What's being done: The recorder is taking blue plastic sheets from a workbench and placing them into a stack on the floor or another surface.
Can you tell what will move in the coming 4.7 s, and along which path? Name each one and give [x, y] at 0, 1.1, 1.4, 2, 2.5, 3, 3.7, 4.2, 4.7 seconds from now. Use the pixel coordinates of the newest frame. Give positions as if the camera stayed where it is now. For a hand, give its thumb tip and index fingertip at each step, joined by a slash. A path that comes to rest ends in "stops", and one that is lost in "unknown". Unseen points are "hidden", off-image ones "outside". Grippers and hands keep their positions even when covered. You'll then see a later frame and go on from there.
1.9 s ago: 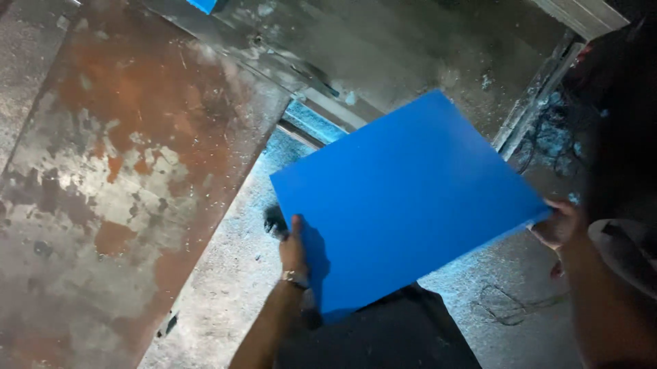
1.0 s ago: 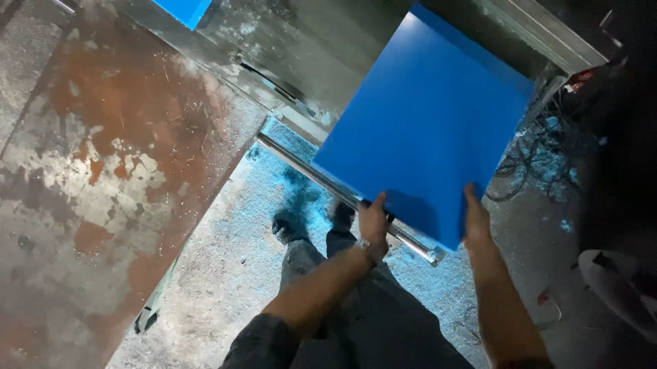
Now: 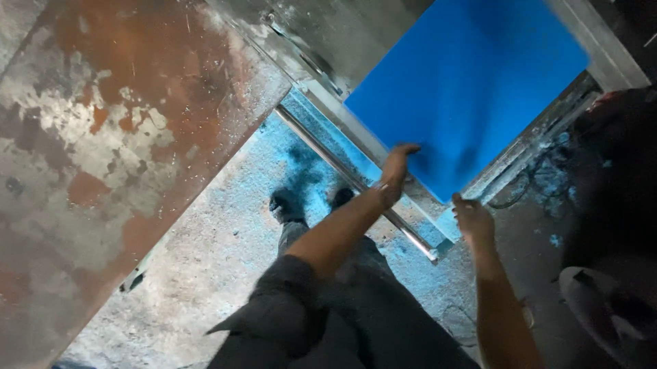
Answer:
blue plastic sheet: [464, 82] [455, 100] stops
blue plastic sheet: outside outside outside outside [10, 19] outside outside outside hidden
left hand: [418, 144]/[415, 143] outside outside outside outside [91, 58]/[72, 48] [11, 191]/outside [181, 170]/[178, 162] [338, 270]/[340, 258]
right hand: [455, 197]/[458, 207] [191, 141]/[205, 136] [152, 127]/[170, 117] [162, 117]/[172, 123] [104, 36]/[123, 35] [142, 112]/[135, 82] [161, 122]/[150, 89] [236, 213]/[247, 203] [414, 335]/[419, 333]

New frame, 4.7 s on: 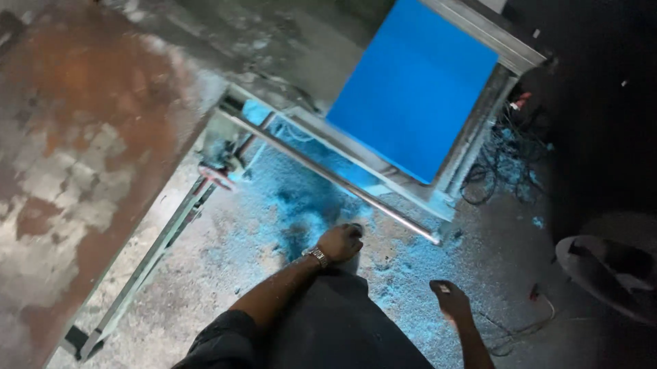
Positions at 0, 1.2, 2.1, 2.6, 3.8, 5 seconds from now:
blue plastic sheet: [413, 90] [411, 87] [403, 85] [402, 88] [402, 86] [397, 82]
left hand: [360, 244]/[358, 236] [435, 167]/[407, 174] [458, 133]/[434, 106] [463, 121]/[430, 105] [461, 117]/[428, 94] [458, 117]/[422, 88]
right hand: [430, 283]/[433, 282] [485, 138]/[479, 125] [476, 110]/[466, 83] [384, 44]/[374, 21] [476, 101]/[446, 76] [463, 101]/[438, 76]

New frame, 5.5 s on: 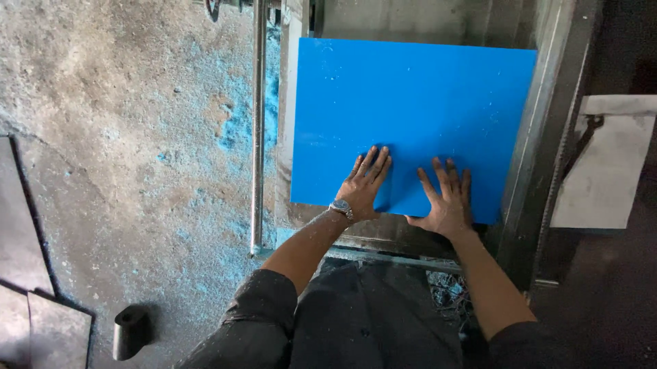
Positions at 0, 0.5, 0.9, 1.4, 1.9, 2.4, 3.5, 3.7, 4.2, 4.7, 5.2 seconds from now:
blue plastic sheet: [407, 128] [410, 120] [412, 111] [414, 100] [420, 85] [425, 69] [422, 27] [423, 19] [427, 1] outside outside
left hand: [382, 215]/[390, 157] [381, 210]/[392, 150] [381, 204]/[392, 143] [384, 197]/[394, 133] [383, 185]/[397, 122] [386, 172]/[399, 106] [390, 136]/[403, 66] [391, 135]/[405, 60] [392, 119]/[408, 43] [395, 103]/[414, 26] [397, 96]/[414, 10]
right hand: [407, 214]/[419, 171] [408, 209]/[421, 164] [408, 203]/[422, 158] [410, 196]/[424, 148] [413, 188]/[426, 136] [415, 176]/[429, 122] [420, 142]/[434, 87] [420, 135]/[434, 81] [422, 121]/[438, 65] [426, 109]/[442, 46] [428, 97]/[446, 29]

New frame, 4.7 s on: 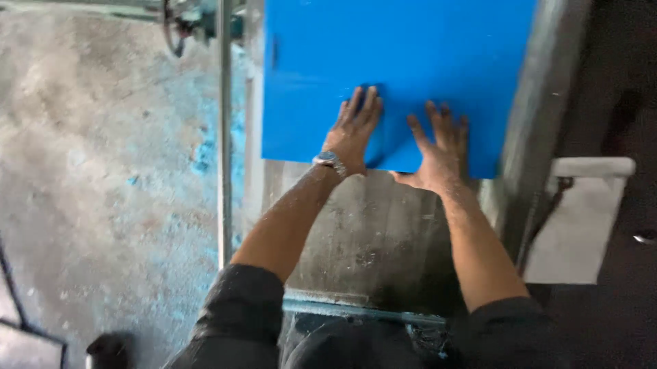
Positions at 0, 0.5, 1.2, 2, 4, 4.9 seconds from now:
blue plastic sheet: [392, 70] [382, 51] [397, 38] [401, 22] outside outside
left hand: [364, 170]/[380, 99] [366, 162]/[380, 80] [367, 143]/[383, 56] [369, 118]/[387, 28] unknown
right hand: [396, 174]/[410, 116] [398, 161]/[413, 99] [401, 136]/[415, 77] [404, 114]/[420, 52] [408, 142]/[426, 117] [283, 269]/[311, 253]

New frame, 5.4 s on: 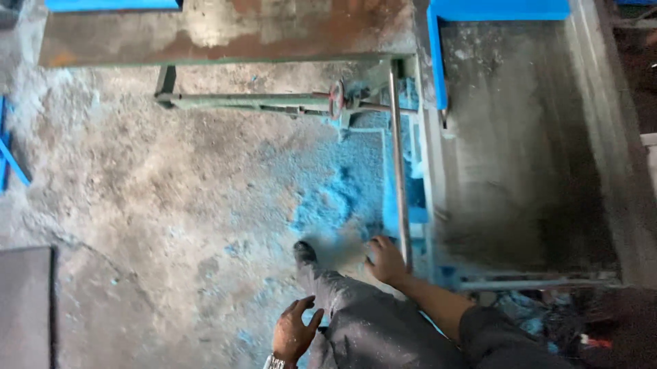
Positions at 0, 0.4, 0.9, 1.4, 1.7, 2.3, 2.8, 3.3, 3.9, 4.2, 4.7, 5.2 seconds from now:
blue plastic sheet: [501, 8] [501, 8] [501, 8] [501, 8] [501, 8] [501, 8] [501, 8] [501, 8] [501, 8] [489, 19] outside [307, 4]
narrow blue plastic strip: [436, 57] [436, 57] [436, 57] [435, 50] [422, 64] outside outside hidden hidden hidden hidden [21, 143]
left hand: [319, 311]/[312, 296] [232, 222]/[228, 218] [257, 88]/[259, 82] [282, 23]/[285, 22] [290, 10]/[294, 11] outside [2, 10]/[23, 19] [210, 4]/[216, 7] outside outside outside outside
right hand: [366, 258]/[370, 244] [287, 169]/[297, 173] [324, 78]/[330, 84] [419, 14]/[437, 15] [415, 37]/[420, 43] outside [214, 13]/[228, 24] [238, 5]/[253, 15] [351, 4]/outside outside outside outside/[319, 21]

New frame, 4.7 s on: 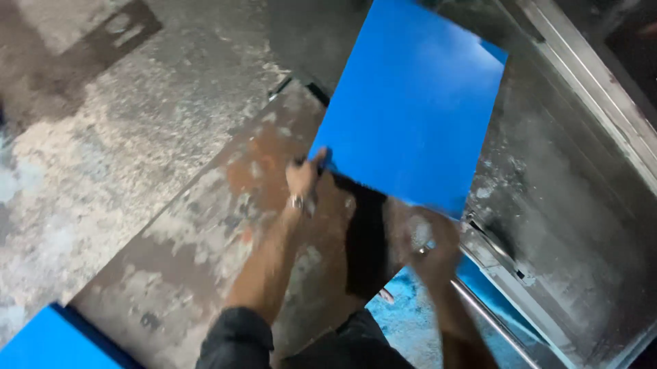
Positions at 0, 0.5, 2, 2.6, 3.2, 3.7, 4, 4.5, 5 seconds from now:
blue plastic sheet: [413, 108] [281, 235] [149, 310] [167, 293] [161, 344] [165, 353] [158, 356] [102, 320] outside
left hand: [322, 148]/[313, 158] outside/[185, 366] outside outside outside outside outside outside outside
right hand: [398, 224]/[408, 212] [321, 303]/[326, 293] outside [132, 360]/[175, 338] outside outside outside [65, 353]/[97, 349] outside

